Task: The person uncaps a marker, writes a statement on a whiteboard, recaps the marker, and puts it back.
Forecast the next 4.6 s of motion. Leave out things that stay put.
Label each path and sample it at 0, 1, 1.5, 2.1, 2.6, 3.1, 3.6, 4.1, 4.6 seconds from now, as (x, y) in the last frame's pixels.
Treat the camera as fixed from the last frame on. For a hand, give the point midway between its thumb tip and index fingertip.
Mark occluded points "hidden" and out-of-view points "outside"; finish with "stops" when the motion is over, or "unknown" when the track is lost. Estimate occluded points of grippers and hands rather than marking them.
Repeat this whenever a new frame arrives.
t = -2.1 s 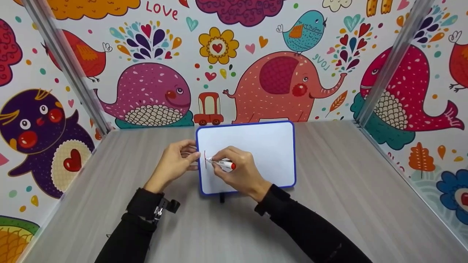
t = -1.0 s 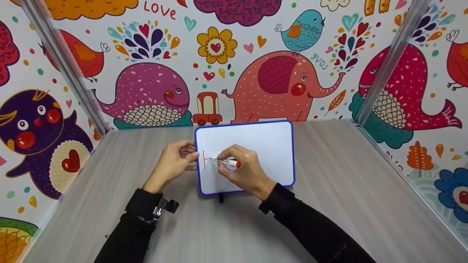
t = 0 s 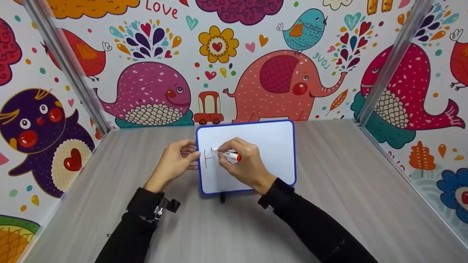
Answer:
white marker with red end: (228, 154) (230, 169) (231, 166) (232, 164) (234, 165) (239, 161) (233, 161) (233, 166) (240, 167)
right hand: (218, 157) (219, 173) (221, 170) (222, 168) (225, 168) (229, 164) (223, 164) (222, 170) (230, 170)

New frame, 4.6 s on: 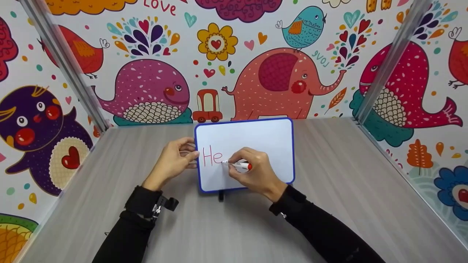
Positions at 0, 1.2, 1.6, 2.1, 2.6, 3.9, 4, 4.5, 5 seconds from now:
white marker with red end: (238, 164) (241, 150) (242, 155) (243, 163) (244, 164) (246, 149) (246, 150) (247, 159) (248, 163)
right hand: (228, 168) (232, 152) (232, 157) (232, 165) (233, 167) (236, 150) (236, 152) (237, 162) (238, 166)

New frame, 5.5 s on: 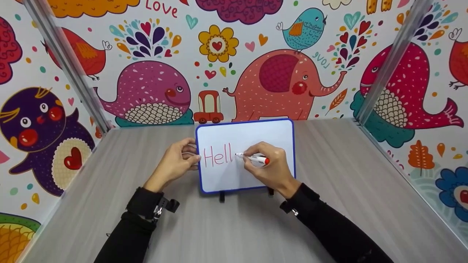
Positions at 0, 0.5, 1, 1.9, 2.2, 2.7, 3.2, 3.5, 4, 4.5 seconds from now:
white marker with red end: (254, 158) (252, 159) (253, 156) (253, 164) (251, 161) (252, 156) (268, 154) stops
right hand: (244, 160) (242, 161) (243, 159) (244, 167) (241, 165) (243, 159) (258, 156) (259, 160) stops

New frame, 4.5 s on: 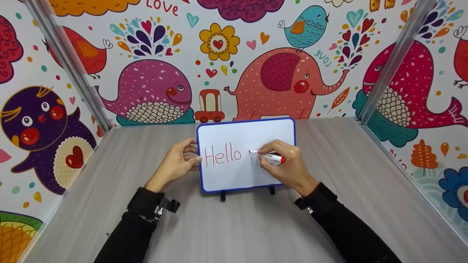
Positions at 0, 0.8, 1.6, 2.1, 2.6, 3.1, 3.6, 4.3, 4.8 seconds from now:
white marker with red end: (268, 156) (272, 154) (275, 157) (277, 152) (283, 154) (280, 156) (281, 153) (284, 159) (279, 159)
right hand: (259, 160) (262, 156) (266, 161) (268, 153) (273, 156) (270, 160) (271, 156) (275, 162) (270, 163)

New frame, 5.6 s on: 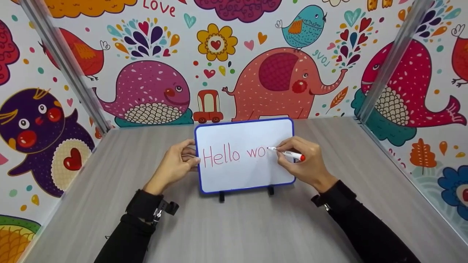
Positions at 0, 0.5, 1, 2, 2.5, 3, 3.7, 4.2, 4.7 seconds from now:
white marker with red end: (287, 153) (285, 154) (289, 152) (290, 153) (296, 149) (295, 146) (295, 149) (295, 157) (300, 153)
right hand: (277, 156) (275, 157) (279, 155) (281, 156) (286, 151) (286, 147) (285, 150) (286, 159) (291, 155)

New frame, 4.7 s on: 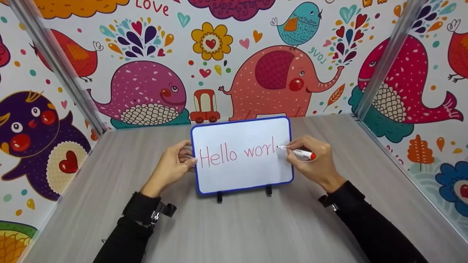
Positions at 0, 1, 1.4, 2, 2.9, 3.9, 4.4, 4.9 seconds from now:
white marker with red end: (297, 152) (300, 150) (296, 151) (299, 154) (302, 145) (302, 153) (306, 149) (307, 145)
right hand: (288, 154) (291, 151) (287, 152) (289, 157) (293, 145) (292, 156) (296, 149) (298, 145)

